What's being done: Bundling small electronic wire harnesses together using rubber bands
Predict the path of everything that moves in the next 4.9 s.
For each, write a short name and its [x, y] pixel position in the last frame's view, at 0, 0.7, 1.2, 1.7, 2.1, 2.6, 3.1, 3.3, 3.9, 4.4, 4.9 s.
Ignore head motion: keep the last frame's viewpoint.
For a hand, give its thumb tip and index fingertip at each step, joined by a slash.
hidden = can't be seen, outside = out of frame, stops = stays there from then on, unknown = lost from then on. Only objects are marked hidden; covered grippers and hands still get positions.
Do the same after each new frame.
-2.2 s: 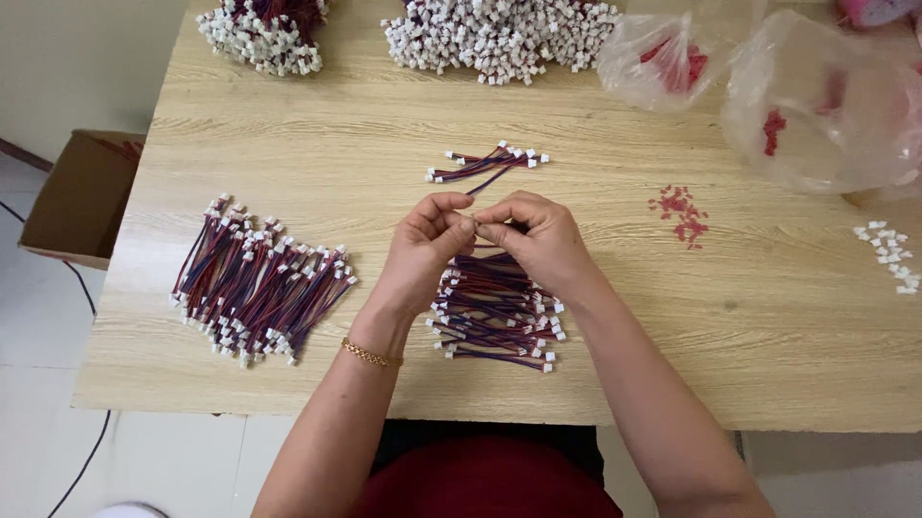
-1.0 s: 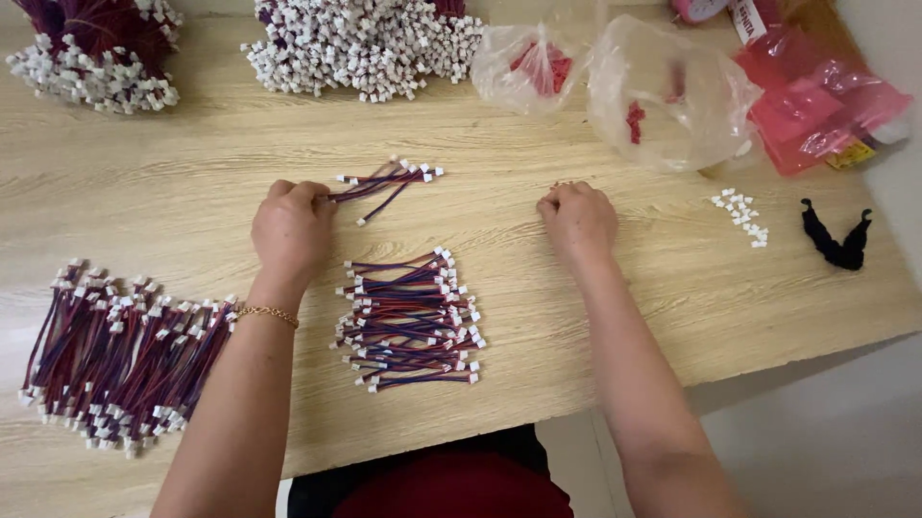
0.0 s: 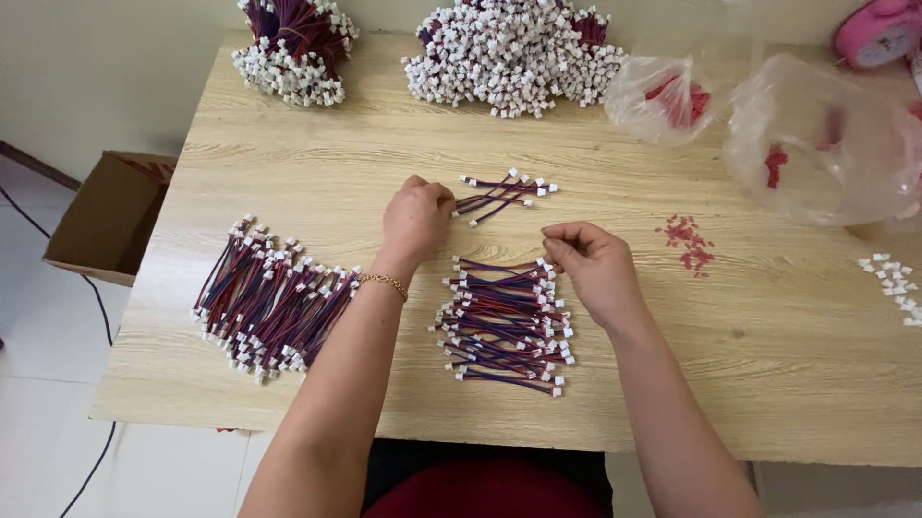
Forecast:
red and blue wire harness: [487, 194] [481, 195] [502, 234] [506, 251] [512, 248] [510, 247] [496, 261] stops
red and blue wire harness: hidden hidden [480, 197] [480, 197] [480, 197] [480, 197] [480, 197] [480, 197] [480, 197] [481, 197] [452, 195]
left hand: [451, 207]/[449, 202] [445, 201]/[446, 187] [465, 216]/[464, 205] [469, 222]/[466, 217] [473, 223]/[464, 215] [470, 219]/[461, 210] [463, 234]/[461, 237] [446, 221]/[446, 224] [440, 200]/[448, 183] [439, 200]/[436, 198] [418, 198]/[420, 195]
right hand: [547, 242]/[548, 233] [540, 236]/[545, 225] [492, 240]/[495, 236] [482, 250]/[474, 244] [482, 250]/[483, 239] [486, 249]/[479, 236] [536, 248]/[528, 228] [643, 238]/[652, 226] [667, 227]/[672, 224] [658, 230]/[663, 225] [611, 212]/[621, 203]

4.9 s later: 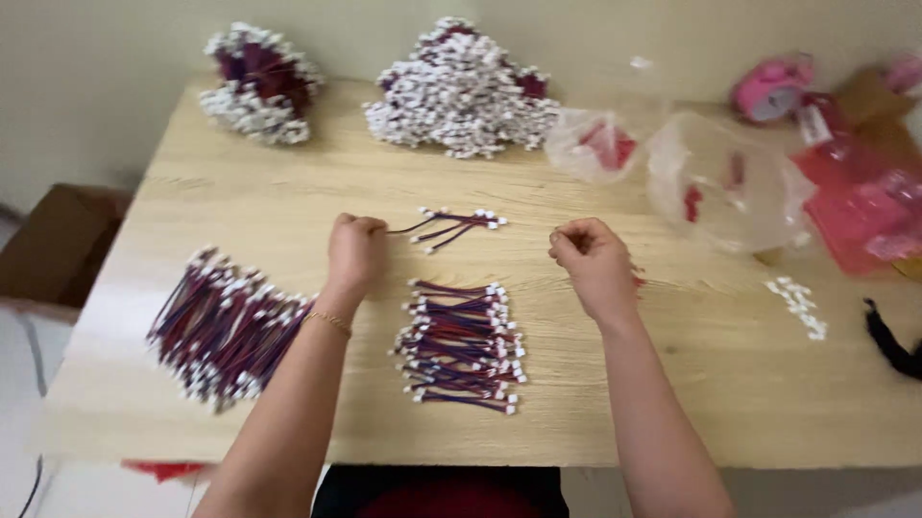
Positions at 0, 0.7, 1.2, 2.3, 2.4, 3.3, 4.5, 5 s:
red and blue wire harness: [412, 227] [466, 221] [458, 210] [466, 245] [466, 244] [467, 267] [453, 278] hidden
left hand: [379, 230]/[382, 227] [424, 234]/[419, 221] [420, 231]/[412, 214] [425, 239]/[417, 223] [426, 238]/[416, 223] [451, 261]/[446, 242] [437, 234]/[433, 229] [420, 225]/[424, 231]
right hand: [553, 241]/[562, 233] [460, 238]/[465, 228] [425, 228]/[428, 218] [432, 235]/[428, 229] [433, 235]/[430, 226] [474, 248]/[472, 233] [495, 233]/[495, 215] [433, 224]/[432, 218]

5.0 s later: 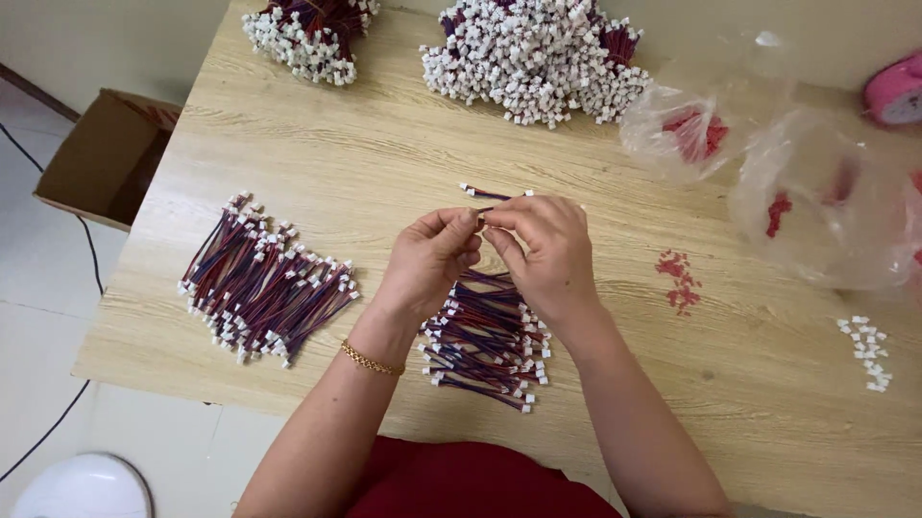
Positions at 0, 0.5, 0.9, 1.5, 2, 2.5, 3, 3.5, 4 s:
red and blue wire harness: [507, 220] [512, 237] [515, 246] [504, 268] [492, 271] [492, 271] hidden hidden hidden
red and blue wire harness: [504, 208] [504, 208] [504, 208] [504, 208] [504, 208] [517, 198] [543, 218] [532, 226] [535, 238]
left hand: [470, 215]/[472, 221] [474, 227]/[472, 213] [484, 232]/[480, 212] [485, 258]/[481, 243] [459, 229]/[450, 207] [481, 216]/[472, 199] [482, 195]/[489, 214] [485, 202]/[493, 220] [494, 204]/[503, 228]
right hand: [484, 228]/[485, 223] [480, 240]/[483, 226] [482, 250]/[487, 238] [503, 259]/[502, 246] [667, 255]/[675, 259] [642, 225]/[647, 223] [516, 222]/[508, 214] [511, 218]/[506, 213] [503, 232]/[509, 223]

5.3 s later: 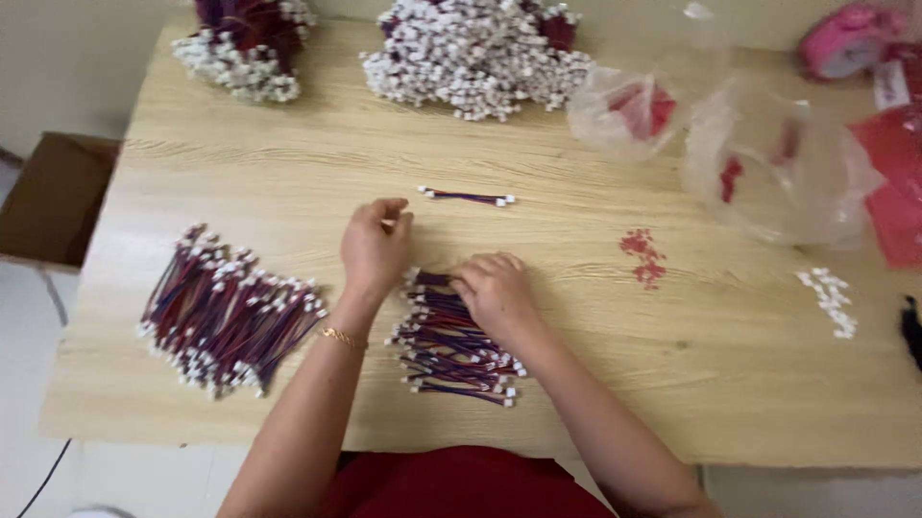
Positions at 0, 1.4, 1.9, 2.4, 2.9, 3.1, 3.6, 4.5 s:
red and blue wire harness: [465, 197] [461, 212] [481, 227] [486, 232] [487, 241] [494, 247] [471, 258] [459, 261]
left hand: [411, 220]/[407, 208] [432, 230]/[423, 212] [441, 229]/[434, 204] [446, 234]/[441, 211] [449, 244]/[441, 217] [451, 249]/[442, 213] [437, 263]/[434, 228] [416, 203]/[414, 197]
right hand: [452, 285]/[452, 275] [606, 200]/[611, 191] [452, 225]/[449, 219] [453, 241]/[457, 232] [446, 252]/[450, 245] [466, 255]/[457, 247] [456, 267]/[453, 230] [661, 244]/[663, 242]

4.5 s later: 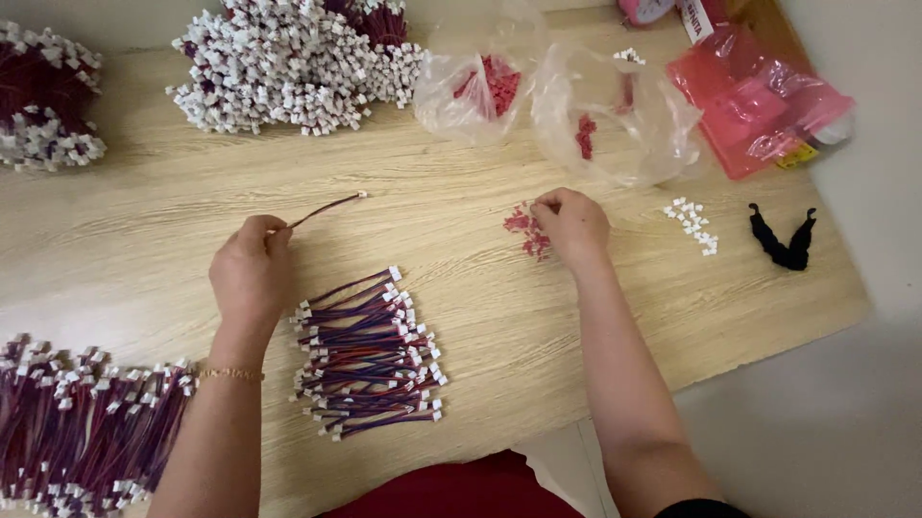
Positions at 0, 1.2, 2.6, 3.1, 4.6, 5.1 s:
red and blue wire harness: [321, 210] [338, 238] [342, 248] [342, 251] [339, 273] hidden
left hand: [282, 233]/[278, 227] [287, 254]/[289, 240] [296, 261]/[281, 234] [293, 263]/[280, 235] [301, 281]/[290, 249] [269, 312]/[263, 288]
right hand: [538, 209]/[539, 206] [307, 256]/[297, 245] [295, 269]/[298, 256] [290, 268]/[291, 258] [313, 288]/[306, 265] [346, 402]/[330, 283]

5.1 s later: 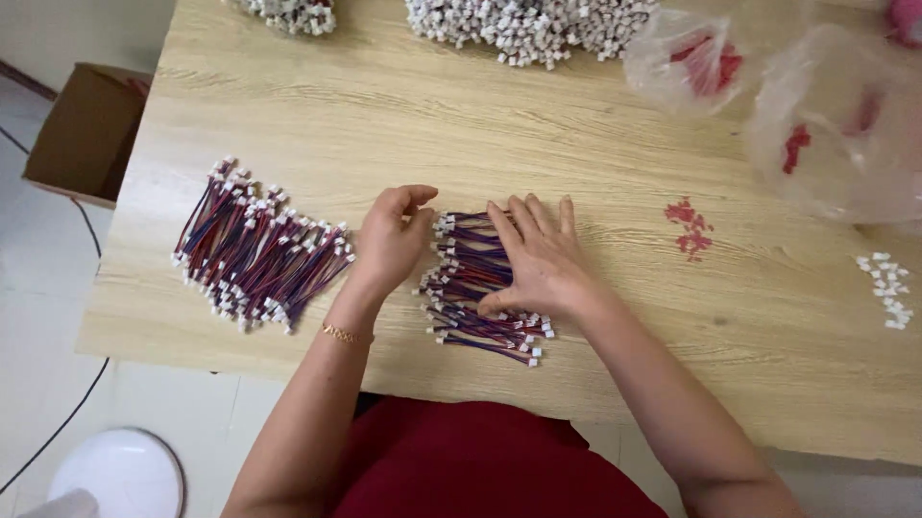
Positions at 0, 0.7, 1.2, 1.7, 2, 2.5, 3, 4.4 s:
bunch of red and blue wire harnesses: [487, 256] [490, 240] [497, 234] [505, 223] [503, 241] [550, 167] [542, 182] [496, 206]
left hand: [431, 216]/[435, 193] [466, 346]/[468, 327] [510, 344]/[489, 274] [512, 336]/[485, 281] [509, 332]/[485, 281] [508, 334]/[490, 285] [510, 335]/[490, 285] [419, 168]/[439, 101]
right hand: [472, 319]/[491, 210] [486, 266]/[489, 221] [479, 252]/[490, 222] [489, 239]/[506, 217] [487, 267]/[499, 251] [529, 163]/[534, 160] [517, 176]/[526, 162] [466, 206]/[473, 176]

